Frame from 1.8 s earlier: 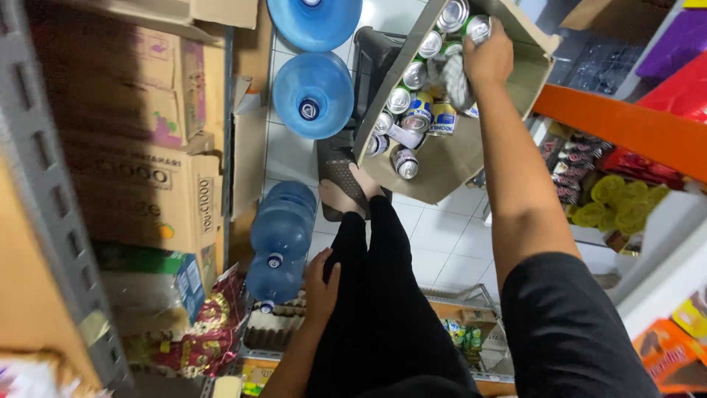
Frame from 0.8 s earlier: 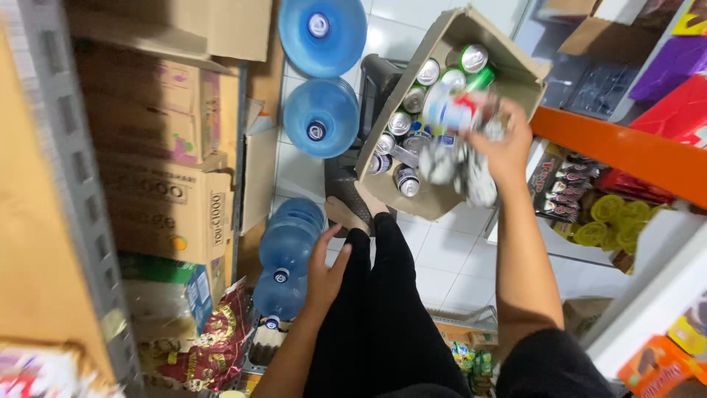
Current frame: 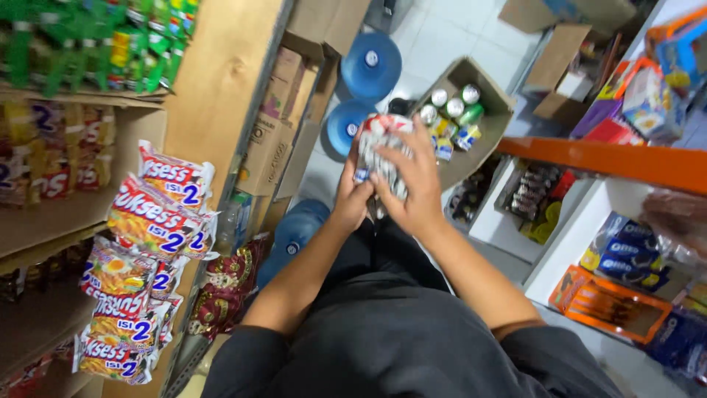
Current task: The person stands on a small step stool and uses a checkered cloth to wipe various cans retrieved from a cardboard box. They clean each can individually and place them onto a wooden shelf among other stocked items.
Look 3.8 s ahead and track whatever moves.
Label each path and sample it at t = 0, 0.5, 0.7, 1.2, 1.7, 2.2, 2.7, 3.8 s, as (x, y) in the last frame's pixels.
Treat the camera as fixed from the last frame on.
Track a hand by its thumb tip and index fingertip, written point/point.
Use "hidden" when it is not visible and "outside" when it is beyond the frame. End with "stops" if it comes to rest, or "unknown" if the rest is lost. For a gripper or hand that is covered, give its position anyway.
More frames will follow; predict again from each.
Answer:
checkered cloth: (387, 160) (417, 144) (355, 164) (358, 154) (357, 165) (297, 145) (264, 116) (326, 235)
red and white Carnation can: (378, 138) (372, 168) (339, 173) (341, 168) (326, 219) (287, 183) (261, 159) (233, 155)
left hand: (375, 176)/(364, 130) (360, 187)/(362, 137) (368, 192)/(326, 124) (317, 159)/(335, 140) (308, 223)/(330, 172) (232, 188)/(290, 145) (215, 162)/(268, 130) (280, 181)/(175, 117)
right hand: (376, 176)/(379, 150) (394, 150)/(398, 112) (354, 178)/(364, 116) (349, 140)/(347, 103) (328, 137)/(320, 139) (302, 151)/(287, 108) (290, 139)/(274, 95) (248, 221)/(189, 94)

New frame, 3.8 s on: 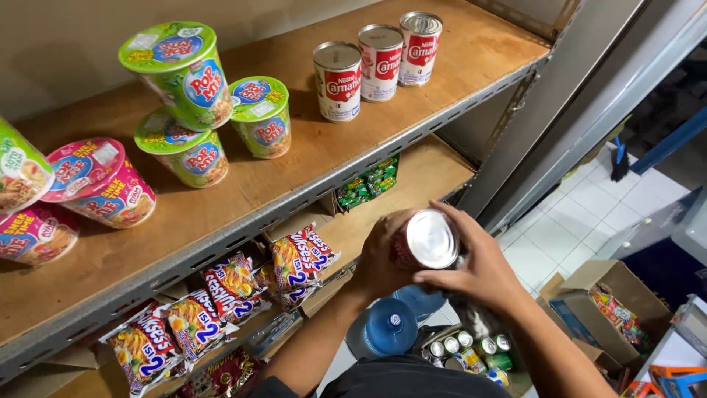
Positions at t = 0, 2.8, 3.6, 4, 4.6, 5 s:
checkered cloth: (470, 310) hidden (457, 359) (463, 355) (449, 356) outside
blue and yellow Indomilk can: hidden hidden (493, 315) (471, 322) (471, 332) (465, 360)
left hand: (434, 270)/(410, 210) (390, 161)/(382, 129) (443, 345)/(439, 326) (409, 339)/(404, 333) (413, 348)/(408, 337) (443, 341)/(443, 330)

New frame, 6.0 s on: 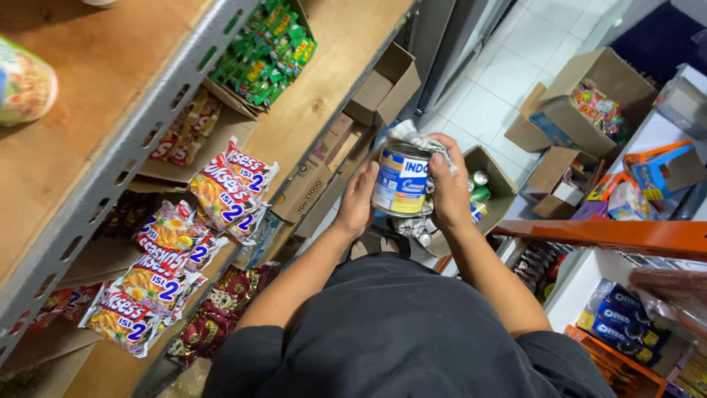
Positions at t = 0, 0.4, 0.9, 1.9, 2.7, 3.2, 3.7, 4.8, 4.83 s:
checkered cloth: (425, 177) (377, 188) (377, 192) (414, 190) outside outside hidden (463, 212) (465, 211)
blue and yellow Indomilk can: (402, 179) (370, 196) (363, 212) (331, 134) outside outside hidden hidden hidden
blue and yellow Indomilk can: (477, 210) (477, 210) (477, 210) (477, 210) (477, 210) hidden hidden (492, 176) (492, 174)
left hand: (370, 166)/(395, 162) (387, 231)/(375, 163) (350, 212)/(370, 168) (323, 155)/(325, 99) outside outside outside (401, 233)/(402, 228) (398, 236)/(399, 231)
right hand: (430, 162)/(423, 142) (383, 201)/(380, 182) (360, 198)/(357, 176) (387, 154)/(388, 113) outside outside unknown

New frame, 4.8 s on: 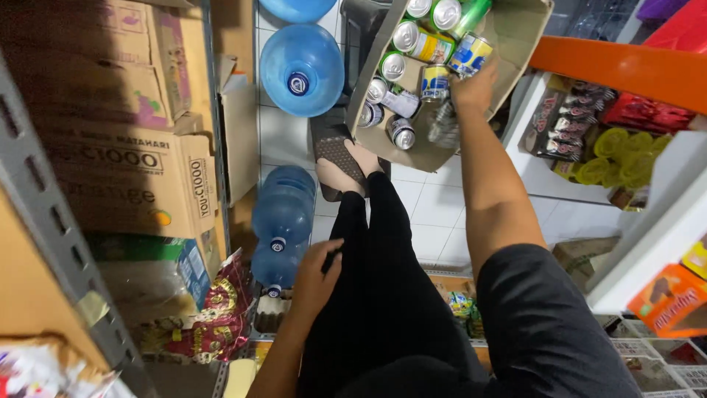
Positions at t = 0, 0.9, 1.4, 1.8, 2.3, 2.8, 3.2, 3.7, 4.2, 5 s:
checkered cloth: (443, 124) (415, 263) outside outside outside outside outside outside outside hidden
blue and yellow Indomilk can: (471, 55) (364, 232) hidden hidden hidden hidden hidden hidden hidden hidden
left hand: (339, 258)/(339, 245) (328, 325)/(294, 278) outside outside outside outside outside outside outside unknown
right hand: (450, 79)/(494, 54) (391, 223)/(388, 193) outside outside unknown

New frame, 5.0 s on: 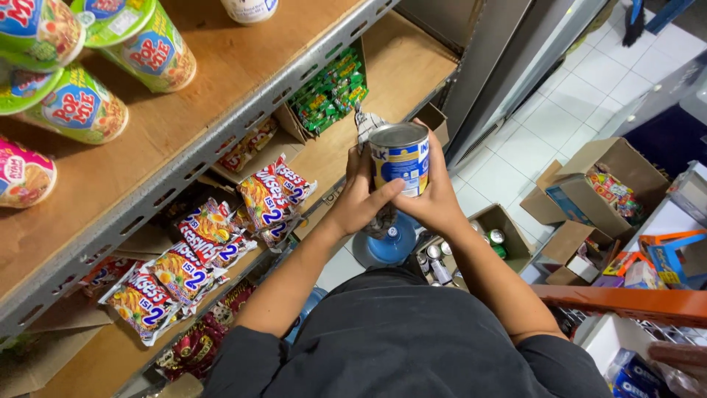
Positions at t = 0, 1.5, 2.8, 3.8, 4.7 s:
checkered cloth: (368, 130) (250, 77) (253, 83) (251, 91) (472, 292)
blue and yellow Indomilk can: (400, 160) outside outside hidden hidden
left hand: (400, 184)/(380, 139) (261, 59)/(248, 22) (264, 67)/(248, 26) (263, 77)/(247, 40) (410, 273)/(405, 268)
right hand: (387, 193)/(415, 125) outside outside unknown

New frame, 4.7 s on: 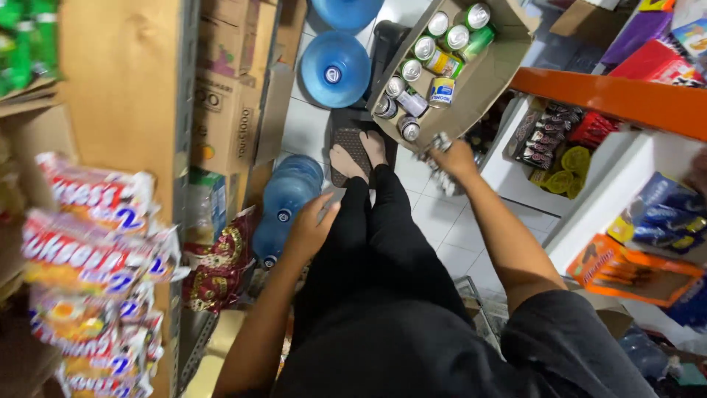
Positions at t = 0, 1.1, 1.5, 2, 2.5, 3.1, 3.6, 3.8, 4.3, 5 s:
checkered cloth: (442, 166) (451, 129) (405, 252) (260, 275) (279, 249) (188, 301) (149, 287) (85, 355) (229, 209) (170, 286)
blue and yellow Indomilk can: (442, 91) (448, 94) (342, 251) (291, 283) (198, 341) (191, 344) (161, 353) (188, 326) (116, 294) (125, 319)
left hand: (338, 206)/(335, 195) (351, 200)/(342, 185) (360, 252)/(349, 208) (317, 242)/(259, 198) (211, 343)/(214, 217) (164, 264)/(234, 219) (123, 302)/(230, 219) (154, 295)/(225, 223) (128, 353)/(140, 205) (67, 323)/(178, 218)
right hand: (428, 151)/(438, 144) (445, 115)/(461, 96) (375, 235)/(356, 204) (268, 315)/(245, 291) (285, 258)/(231, 231) (187, 322)/(143, 285) (168, 325)/(102, 258) (175, 369)/(51, 378) (240, 265)/(227, 221) (195, 292)/(146, 275)

